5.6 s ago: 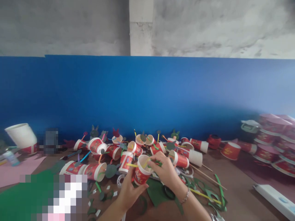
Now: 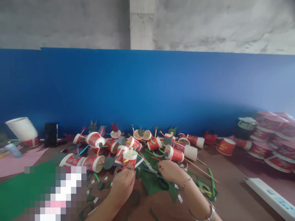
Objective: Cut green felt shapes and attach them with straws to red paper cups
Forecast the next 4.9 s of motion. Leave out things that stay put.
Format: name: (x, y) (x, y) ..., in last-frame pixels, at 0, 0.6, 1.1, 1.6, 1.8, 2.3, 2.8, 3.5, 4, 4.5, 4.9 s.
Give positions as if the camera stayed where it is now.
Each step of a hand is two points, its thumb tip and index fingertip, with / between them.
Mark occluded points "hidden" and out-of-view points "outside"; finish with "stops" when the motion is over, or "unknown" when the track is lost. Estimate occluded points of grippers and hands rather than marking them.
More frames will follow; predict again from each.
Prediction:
thin white tape roll: (183, 165) (183, 165) (183, 165) (183, 165) (183, 165) hidden hidden (155, 156) (150, 156) (149, 157) (151, 163)
left hand: (133, 172)/(132, 180) (131, 172)/(131, 180) (116, 178)/(122, 170) (120, 174)/(125, 170) (123, 175)/(126, 172) (126, 176)/(131, 177) (129, 177)/(134, 181) (147, 162)/(148, 150) (144, 154)/(147, 149) (146, 157)/(148, 153) (146, 158)/(150, 154)
right hand: (162, 168)/(159, 172) (148, 172)/(145, 159) (145, 164)/(148, 166) (149, 166)/(149, 168) (157, 165)/(157, 168) (178, 167)/(175, 167) (181, 161)/(178, 162) (160, 151)/(160, 158) (154, 158)/(153, 161) (150, 157)/(154, 167) (151, 157)/(152, 166)

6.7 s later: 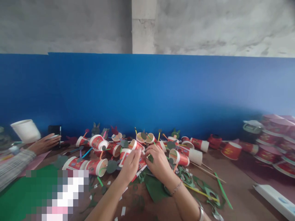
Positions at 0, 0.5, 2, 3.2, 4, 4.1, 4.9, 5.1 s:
red paper cup with yellow and green straws: (141, 164) (141, 161) (147, 179) (143, 175) (146, 182) (146, 184) (147, 195) (147, 195)
left hand: (141, 149)/(145, 155) (139, 157)/(134, 140) (147, 162)/(145, 164) (143, 162)/(145, 162) (151, 164)/(148, 166) (151, 165)/(147, 167) (153, 172)/(152, 174) (152, 172)/(152, 174)
right hand: (146, 156)/(145, 157) (150, 152)/(150, 156) (147, 156)/(149, 148) (148, 157)/(150, 160) (146, 159)/(150, 162) (149, 160)/(151, 163) (152, 170)/(149, 168) (154, 170)/(149, 167)

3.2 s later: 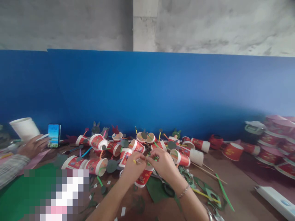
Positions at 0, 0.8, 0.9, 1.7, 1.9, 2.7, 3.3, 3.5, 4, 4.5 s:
red paper cup with yellow and green straws: (143, 176) (147, 183) (147, 185) (148, 197) (149, 197) hidden hidden hidden (139, 169) (142, 177)
left hand: (144, 162)/(146, 162) (152, 165)/(149, 166) (152, 166)/(148, 167) (154, 173)/(153, 174) (153, 173)/(153, 175) (142, 158)/(146, 156) (144, 163)/(148, 160) (143, 158)/(146, 161) (141, 154)/(141, 156) (146, 159)/(146, 162)
right hand: (148, 158)/(151, 160) (147, 159)/(151, 163) (150, 160)/(152, 163) (153, 171)/(150, 168) (155, 171)/(150, 168) (147, 158)/(145, 160) (149, 159)/(147, 162) (152, 158)/(150, 161) (159, 155)/(154, 153) (146, 155)/(148, 161)

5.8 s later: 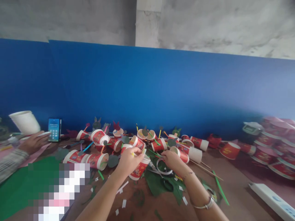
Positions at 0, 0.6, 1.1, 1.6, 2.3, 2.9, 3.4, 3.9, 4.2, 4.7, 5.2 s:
red paper cup with yellow and green straws: (139, 168) (141, 170) (141, 170) (141, 168) (139, 166) (134, 170) (135, 175) (130, 167) stops
small white glue tube: hidden hidden (183, 167) (157, 153) (153, 152) (158, 153) (153, 156) (157, 156) stops
left hand: (144, 154)/(143, 158) (145, 156)/(144, 158) (146, 156)/(145, 160) (144, 154)/(144, 159) (142, 151)/(141, 156) (141, 155)/(141, 157) (143, 159)/(144, 160) (136, 151)/(135, 155) stops
right hand: (166, 157)/(161, 159) (176, 165)/(177, 165) (188, 170)/(186, 170) (159, 155)/(156, 152) (156, 153)/(155, 151) (160, 151)/(161, 154) (148, 154)/(146, 153) (161, 166)/(157, 169) (160, 171)/(152, 167) (149, 180)/(145, 179) (146, 191)/(141, 187)

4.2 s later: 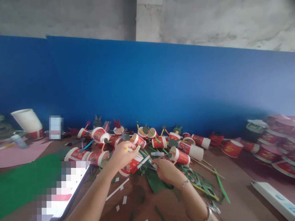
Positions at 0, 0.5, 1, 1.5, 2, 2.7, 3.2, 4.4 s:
red paper cup with yellow and green straws: (130, 165) (131, 165) (132, 164) (137, 160) (146, 174) (148, 175) (149, 177) (145, 169)
dark green felt circle: hidden hidden hidden (147, 170) (150, 150) (150, 149) (151, 151) (146, 148)
left hand: (137, 149)/(136, 152) (137, 150)/(136, 152) (138, 149)/(136, 152) (139, 146)/(140, 147) (149, 157)/(149, 157) (150, 155)/(151, 156) (155, 156)/(155, 156) (149, 152)/(150, 151)
right hand: (160, 169)/(152, 165) (149, 177)/(145, 176) (146, 188)/(141, 184) (153, 176)/(150, 176) (155, 151)/(154, 153) (155, 153)/(154, 155) (152, 152)/(152, 156) (164, 152)/(159, 153)

